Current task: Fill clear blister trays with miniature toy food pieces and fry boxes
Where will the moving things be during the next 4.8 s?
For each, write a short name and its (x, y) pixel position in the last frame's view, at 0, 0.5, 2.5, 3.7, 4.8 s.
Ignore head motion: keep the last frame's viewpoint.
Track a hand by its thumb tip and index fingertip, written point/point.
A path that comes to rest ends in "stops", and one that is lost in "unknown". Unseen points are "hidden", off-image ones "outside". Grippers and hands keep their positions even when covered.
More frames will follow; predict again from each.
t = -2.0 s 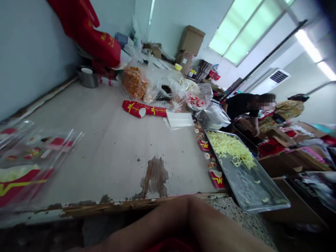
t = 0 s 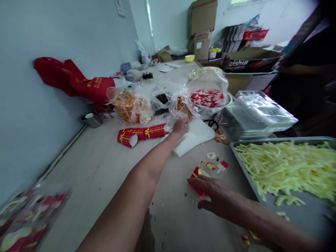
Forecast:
clear blister tray with red fry box and toy food: (207, 174) (205, 179) (208, 178) (205, 165) (204, 169)
clear plastic sleeve: (192, 137) (163, 155) hidden (150, 211) (152, 224)
left hand: (186, 130)/(188, 125) (166, 143)/(166, 140) unknown
right hand: (201, 205)/(188, 180) (211, 193)/(189, 169) (204, 185)/(194, 155) (199, 183)/(191, 149) (196, 180)/(187, 149)

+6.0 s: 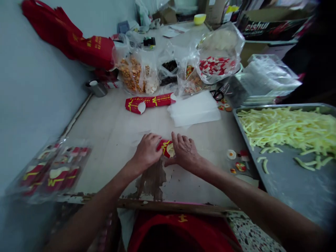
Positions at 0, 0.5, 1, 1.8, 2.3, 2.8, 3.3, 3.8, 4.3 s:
clear blister tray with red fry box and toy food: (173, 149) (174, 152) (166, 148) (110, 147) stops
clear blister tray with red fry box and toy food: (240, 169) (240, 169) (240, 169) (240, 169) (240, 169) (240, 169) (250, 181) (227, 165) (222, 151)
clear plastic sleeve: (150, 148) (161, 149) (166, 148) (110, 147) stops
clear plastic sleeve: hidden hidden hidden (193, 113) (192, 111) (183, 117) (152, 144) (159, 157) (168, 156)
left hand: (160, 145)/(163, 138) (160, 146)/(162, 146) (165, 148)/(167, 149) (134, 148)/(131, 144) (168, 147)/(165, 142) (182, 120)/(183, 123) (147, 135)/(145, 134) (159, 145)/(159, 145) (168, 139)/(160, 144)
right hand: (167, 164)/(174, 134) (183, 167)/(187, 148) (183, 153)/(178, 155) (196, 124)/(195, 123) (194, 117)/(198, 117) (182, 137)/(181, 135) (269, 198)/(230, 183) (221, 176)/(203, 150) (217, 167)/(201, 136)

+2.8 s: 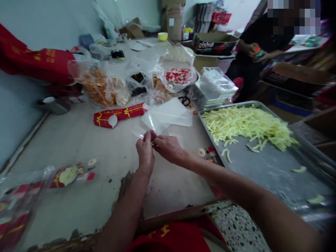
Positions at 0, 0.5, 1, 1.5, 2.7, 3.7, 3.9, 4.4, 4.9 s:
clear blister tray with red fry box and toy food: (211, 165) (218, 177) (199, 167) (190, 155) (171, 130) (164, 142) (161, 148) (160, 162) (138, 199)
clear plastic sleeve: (153, 126) (125, 160) (134, 173) (142, 170) (136, 180) (134, 177) (131, 179) (133, 185) (113, 204)
left hand: (152, 130)/(155, 132) (118, 152)/(116, 151) (131, 160)/(133, 159) (140, 152)/(133, 158) (146, 154)/(141, 154) (146, 155)/(141, 151) (142, 153)/(138, 150) (144, 165)/(143, 160) (122, 187)/(128, 173)
right hand: (156, 146)/(155, 144) (233, 186)/(203, 181) (196, 176)/(177, 155) (190, 168)/(172, 142) (170, 146)/(158, 118) (164, 156)/(152, 133) (163, 162)/(151, 140) (166, 176)/(147, 157) (137, 213)/(134, 174)

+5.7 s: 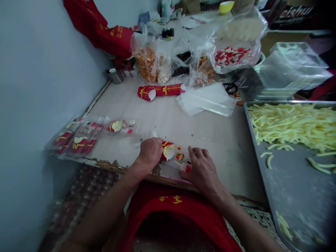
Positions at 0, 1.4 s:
clear blister tray with red fry box and toy food: (174, 155) (164, 154)
left hand: (158, 146)/(159, 147) (163, 154)/(166, 154)
right hand: (186, 167)/(189, 148) (178, 157)/(175, 162)

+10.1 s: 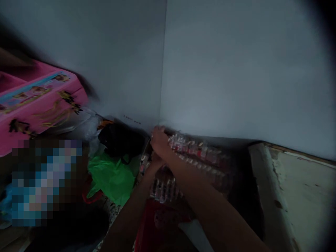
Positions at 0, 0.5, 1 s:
stack of wrapped toy food packs: (152, 153) (155, 151) (155, 145)
right hand: (156, 136)/(156, 130) (162, 134)/(162, 131) (155, 135)/(161, 124)

